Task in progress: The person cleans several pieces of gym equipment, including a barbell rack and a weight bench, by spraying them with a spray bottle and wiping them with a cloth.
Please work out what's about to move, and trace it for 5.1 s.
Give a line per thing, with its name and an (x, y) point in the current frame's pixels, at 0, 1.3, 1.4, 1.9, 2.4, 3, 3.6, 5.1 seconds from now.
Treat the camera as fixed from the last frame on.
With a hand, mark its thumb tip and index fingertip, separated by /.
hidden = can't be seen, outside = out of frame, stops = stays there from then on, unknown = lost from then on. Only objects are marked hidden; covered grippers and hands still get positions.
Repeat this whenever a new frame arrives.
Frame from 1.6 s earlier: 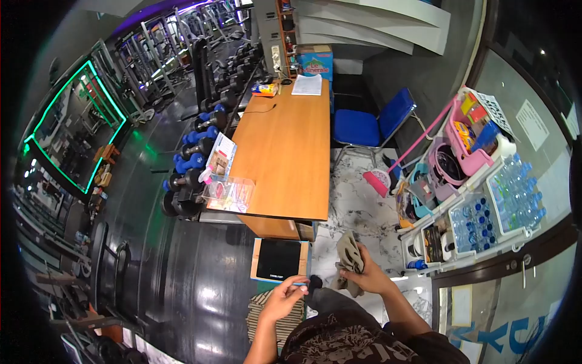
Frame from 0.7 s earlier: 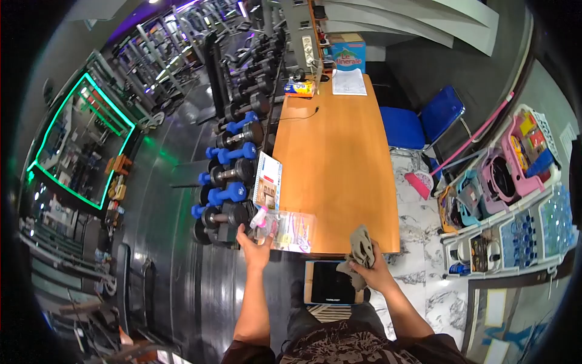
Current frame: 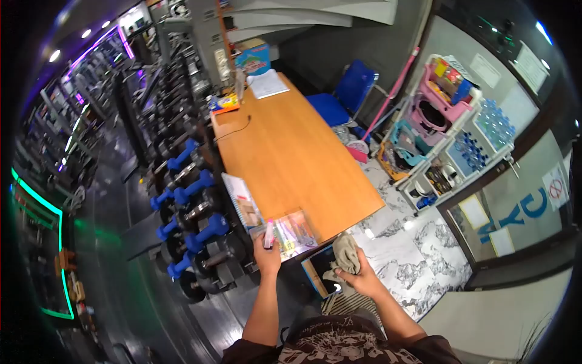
grey-beige cloth: (346, 256) outside outside outside outside hidden hidden hidden
clear spray bottle with pink nozzle: (270, 236) (295, 355) (282, 358) outside outside outside hidden hidden
left hand: (275, 242)/(265, 236) outside outside outside outside unknown
right hand: (336, 273)/(346, 248) outside outside outside outside unknown

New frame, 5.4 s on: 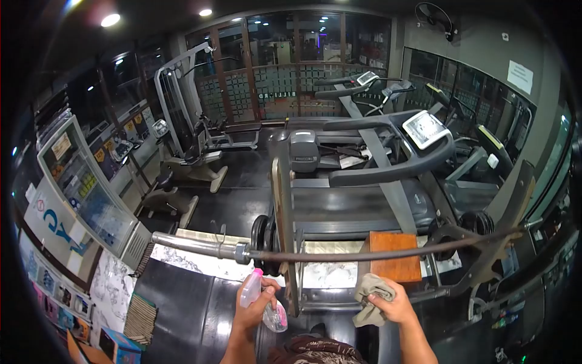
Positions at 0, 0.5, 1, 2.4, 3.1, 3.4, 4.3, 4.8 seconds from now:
grey-beige cloth: (371, 296) (383, 199) (352, 184) (349, 184) (343, 189) (339, 194) (283, 151) (299, 207)
clear spray bottle with pink nozzle: (261, 298) (304, 270) (336, 270) (317, 257) (310, 244) (309, 245) (302, 260) (301, 266)
left hand: (272, 289)/(268, 283) (318, 260)/(310, 260) (342, 260)/(337, 258) (321, 243)/(317, 245) (314, 228)/(313, 236) (315, 228)/(311, 235) (311, 250)/(302, 240) (308, 255)/(301, 249)
right hand: (368, 297)/(370, 284) (381, 205)/(376, 189) (353, 191)/(342, 176) (346, 189)/(337, 179) (343, 195)/(334, 184) (339, 201)/(329, 191) (294, 171)/(284, 147) (308, 214)/(296, 206)

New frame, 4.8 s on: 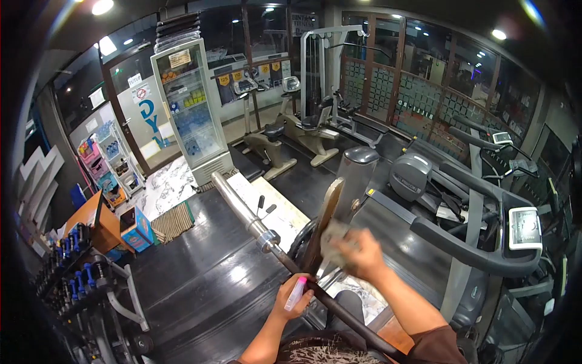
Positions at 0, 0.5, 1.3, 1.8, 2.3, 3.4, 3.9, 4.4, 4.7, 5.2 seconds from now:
grey-beige cloth: (336, 244) (322, 264) (325, 267) (353, 204) (354, 226) (327, 251) (358, 203) (326, 274) (372, 190) (322, 273)
right hand: (342, 256)/(332, 242) (330, 285)/(319, 274) (332, 285)/(320, 272) (344, 223)/(347, 195) (351, 240)/(355, 213) (327, 269)/(319, 252) (354, 220)/(360, 187) (332, 294)/(318, 279) (364, 212)/(377, 174) (331, 289)/(318, 279)

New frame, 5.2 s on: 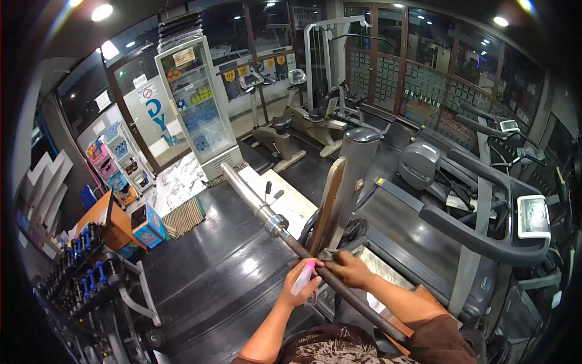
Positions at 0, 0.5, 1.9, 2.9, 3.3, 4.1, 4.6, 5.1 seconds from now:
grey-beige cloth: (329, 256) (337, 219) (376, 169) (361, 186) (394, 123) (376, 202) (337, 258) (370, 192)
right hand: (338, 272)/(325, 262) (333, 236)/(329, 221) (372, 183)/(375, 163) (368, 201)/(364, 187) (393, 148)/(397, 119) (385, 210)/(387, 195) (341, 273)/(336, 259) (355, 207)/(365, 197)

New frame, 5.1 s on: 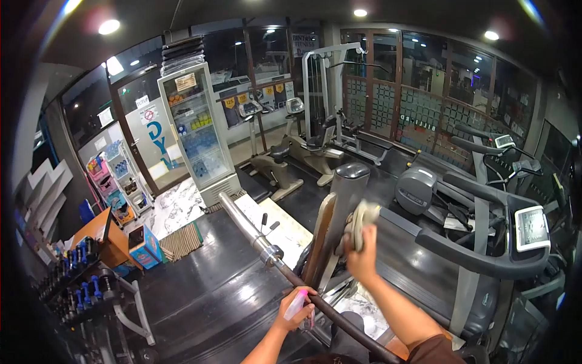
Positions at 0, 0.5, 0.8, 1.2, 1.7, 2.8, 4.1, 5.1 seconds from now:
grey-beige cloth: (361, 224) (363, 234) (339, 230) (330, 280) (327, 273) (354, 261) (323, 315) (309, 314)
clear spray bottle with pink nozzle: (298, 307) (297, 306) (297, 305) (298, 307) (299, 308) (308, 314) (279, 361) outside
left hand: (312, 305)/(314, 294) (311, 304)/(313, 293) (311, 303)/(312, 294) (312, 305)/(314, 295) (313, 305)/(313, 295) (321, 309)/(320, 294) (289, 355)/(285, 358) outside
right hand: (347, 239)/(356, 229) (372, 245)/(376, 234) (337, 255)/(336, 238) (338, 292)/(332, 277) (329, 286)/(320, 280) (357, 271)/(360, 259) (334, 325)/(325, 310) (323, 294)/(317, 296)

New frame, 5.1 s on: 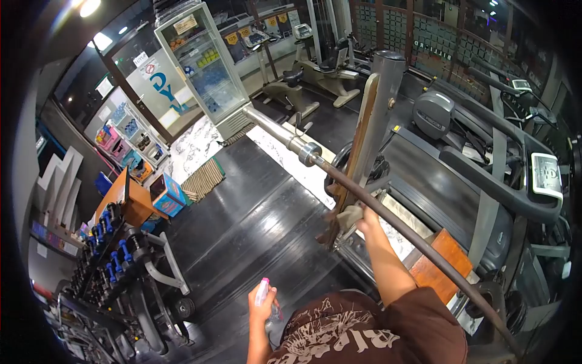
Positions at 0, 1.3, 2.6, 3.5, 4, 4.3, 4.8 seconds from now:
grey-beige cloth: (349, 218) (367, 201) (358, 194) (343, 205) (350, 218) (347, 206) (351, 252)
clear spray bottle with pink nozzle: (266, 295) (272, 286) (281, 290) (287, 294) (288, 292) (288, 291) (296, 286)
left hand: (275, 288)/(272, 291) (280, 277)/(277, 278) (288, 281)/(285, 282) (296, 286)/(293, 285) (297, 284)/(294, 285) (297, 284)/(293, 284) (312, 280)/(306, 282)
right hand: (363, 195)/(357, 198) (355, 208)/(360, 197) (345, 211)/(343, 196) (341, 223)/(337, 205) (359, 221)/(358, 200) (344, 224)/(338, 206) (363, 250)/(355, 239)

